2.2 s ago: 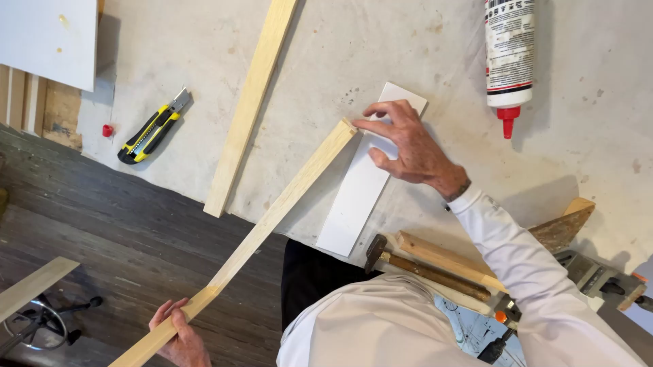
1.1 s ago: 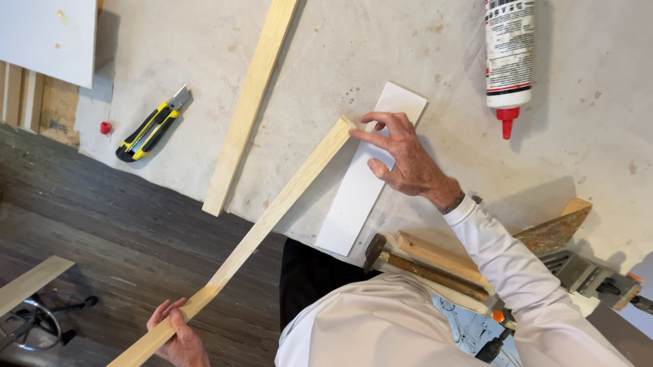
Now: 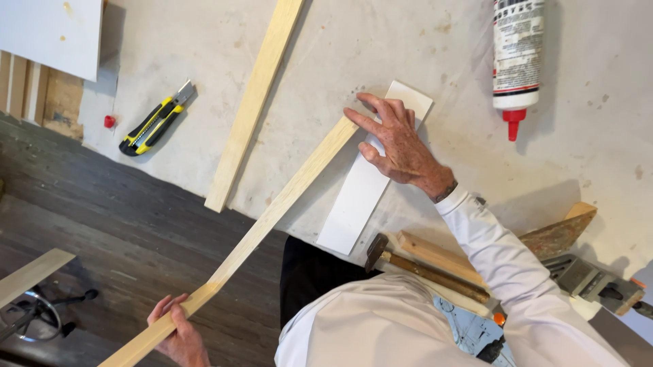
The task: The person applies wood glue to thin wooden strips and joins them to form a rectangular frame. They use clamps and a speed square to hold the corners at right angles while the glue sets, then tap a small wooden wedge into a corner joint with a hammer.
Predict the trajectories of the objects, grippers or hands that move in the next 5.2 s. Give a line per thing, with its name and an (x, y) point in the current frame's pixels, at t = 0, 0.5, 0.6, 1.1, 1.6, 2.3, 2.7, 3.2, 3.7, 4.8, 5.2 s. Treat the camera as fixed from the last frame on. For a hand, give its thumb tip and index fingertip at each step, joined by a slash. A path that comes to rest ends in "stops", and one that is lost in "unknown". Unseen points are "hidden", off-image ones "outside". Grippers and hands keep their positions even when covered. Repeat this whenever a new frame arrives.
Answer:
L-shaped wooden frame half: (268, 219) (267, 221) (267, 220) (267, 221) (269, 219) (269, 220) (270, 218) (269, 217) (269, 218) (267, 233) (242, 289)
white glue bottle with red nozzle: (517, 55) (517, 55) (517, 55) (517, 55) (517, 55) (517, 55) (517, 55) (517, 55) (517, 55) (517, 55) (571, 24)
left hand: (173, 304)/(170, 299) (172, 308)/(167, 302) (172, 307)/(169, 301) (173, 306)/(170, 300) (175, 306)/(171, 300) (173, 306)/(171, 299) (175, 306)/(171, 299) (174, 307)/(170, 301) (175, 308)/(170, 302) (173, 321)/(147, 333) unknown
right hand: (359, 148)/(343, 114) (369, 146)/(347, 111) (362, 149)/(345, 116) (375, 137)/(353, 114) (365, 140)/(346, 106) (379, 151)/(360, 128) (370, 143)/(349, 111) (363, 145)/(347, 113) (371, 151)/(355, 116) (516, 43)/outside (566, 0)/outside

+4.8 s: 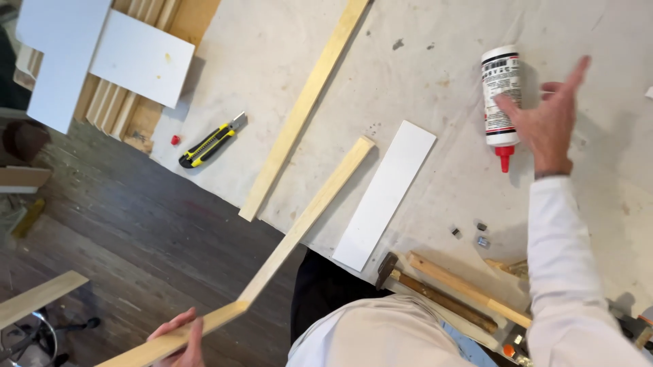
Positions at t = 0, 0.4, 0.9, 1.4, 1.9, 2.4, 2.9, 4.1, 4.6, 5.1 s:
L-shaped wooden frame half: (287, 246) (267, 279) outside hidden (320, 200) (301, 218) (302, 224) stops
white glue bottle with red nozzle: (501, 100) (532, 80) (462, 204) (551, 190) (648, 198) (523, 102) (399, 74) (386, 85) (384, 85) (392, 74)
right hand: (497, 96)/(588, 58) (529, 66)/(597, 33) (497, 175)/(417, 136) (571, 167)/(491, 111) outside/(621, 144) (541, 91)/(523, 71) (414, 51)/(403, 59) (399, 61)/(409, 58) (397, 59)/(409, 58) (412, 48)/(410, 52)

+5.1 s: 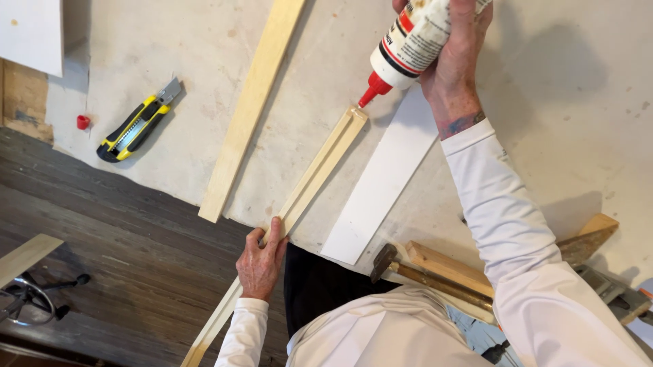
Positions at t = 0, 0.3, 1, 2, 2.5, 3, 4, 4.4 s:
white glue bottle with red nozzle: (416, 36) (492, 43) (587, 45) (598, 50) stops
right hand: outside outside (586, 35)/outside (369, 150)/(363, 116) (377, 150)/(371, 118) (381, 153)/(376, 117) (365, 149)/(359, 109) (366, 147)/(356, 109)

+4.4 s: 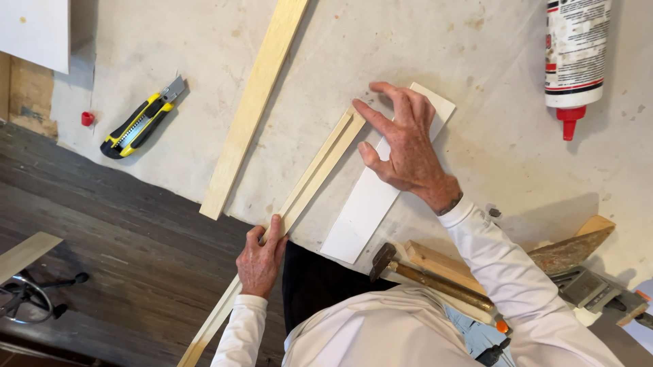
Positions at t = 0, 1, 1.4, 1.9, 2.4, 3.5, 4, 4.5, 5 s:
L-shaped wooden frame half: (288, 211) (289, 210) (289, 210) (289, 209) (289, 210) (287, 211) (285, 212) (348, 212) (407, 291)
left hand: (284, 237)/(277, 219) (284, 237)/(276, 219) (285, 236)/(278, 218) (285, 237)/(277, 219) (284, 236)/(277, 218) (282, 240)/(275, 221) (286, 244)/(277, 223) (314, 297)/(318, 277) outside/(559, 347)
right hand: (360, 147)/(350, 108) (364, 149)/(357, 107) (357, 150)/(349, 106) (363, 144)/(352, 102) (366, 151)/(357, 111) (359, 146)/(353, 99) (382, 146)/(383, 97) (373, 335)/(339, 334) outside

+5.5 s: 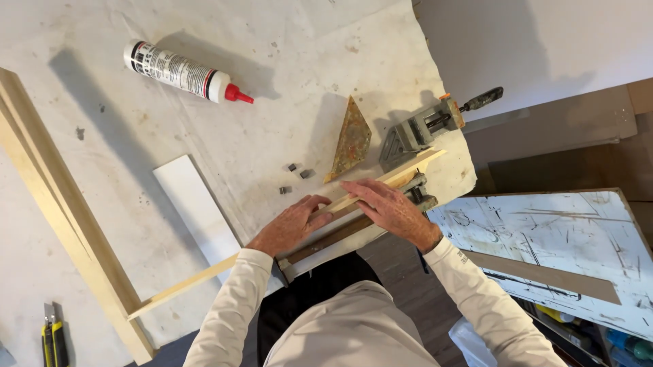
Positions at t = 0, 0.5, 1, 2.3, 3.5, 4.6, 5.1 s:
L-shaped wooden frame half: (209, 273) (222, 270) (225, 263) (251, 251) stops
L-shaped wooden frame half: (63, 232) (63, 232) (63, 232) (20, 313) outside outside outside
white glue bottle with red nozzle: (180, 72) (180, 72) (180, 72) (200, 73) (5, 259) (42, 255) (43, 252)
left hand: (334, 212)/(333, 202) (325, 215)/(314, 210) (321, 214)/(314, 212) outside outside outside outside
right hand: (356, 201)/(338, 184) (346, 205)/(329, 188) (348, 201)/(322, 179) (175, 97)/(175, 40) outside outside/(6, 248) outside/(4, 245)

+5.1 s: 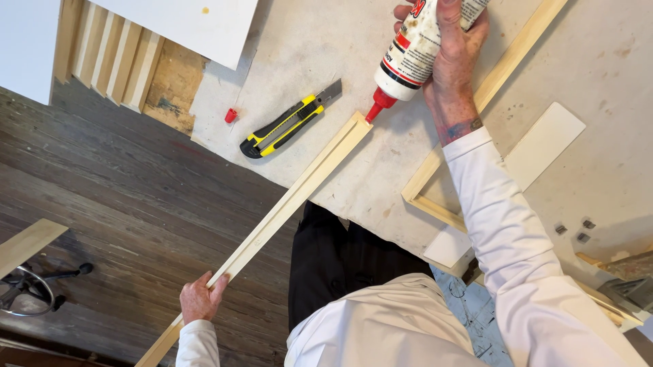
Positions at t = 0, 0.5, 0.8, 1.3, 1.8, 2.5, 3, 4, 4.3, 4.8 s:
white glue bottle with red nozzle: (422, 43) (411, 38) (408, 37) outside (431, 1) (442, 23) stops
left hand: (227, 278)/(210, 273) (227, 278)/(212, 275) (227, 278)/(214, 277) (228, 277)/(216, 280) (226, 277)/(212, 274) (226, 276)/(213, 278) (228, 277)/(216, 278) (230, 278)/(217, 283) stops

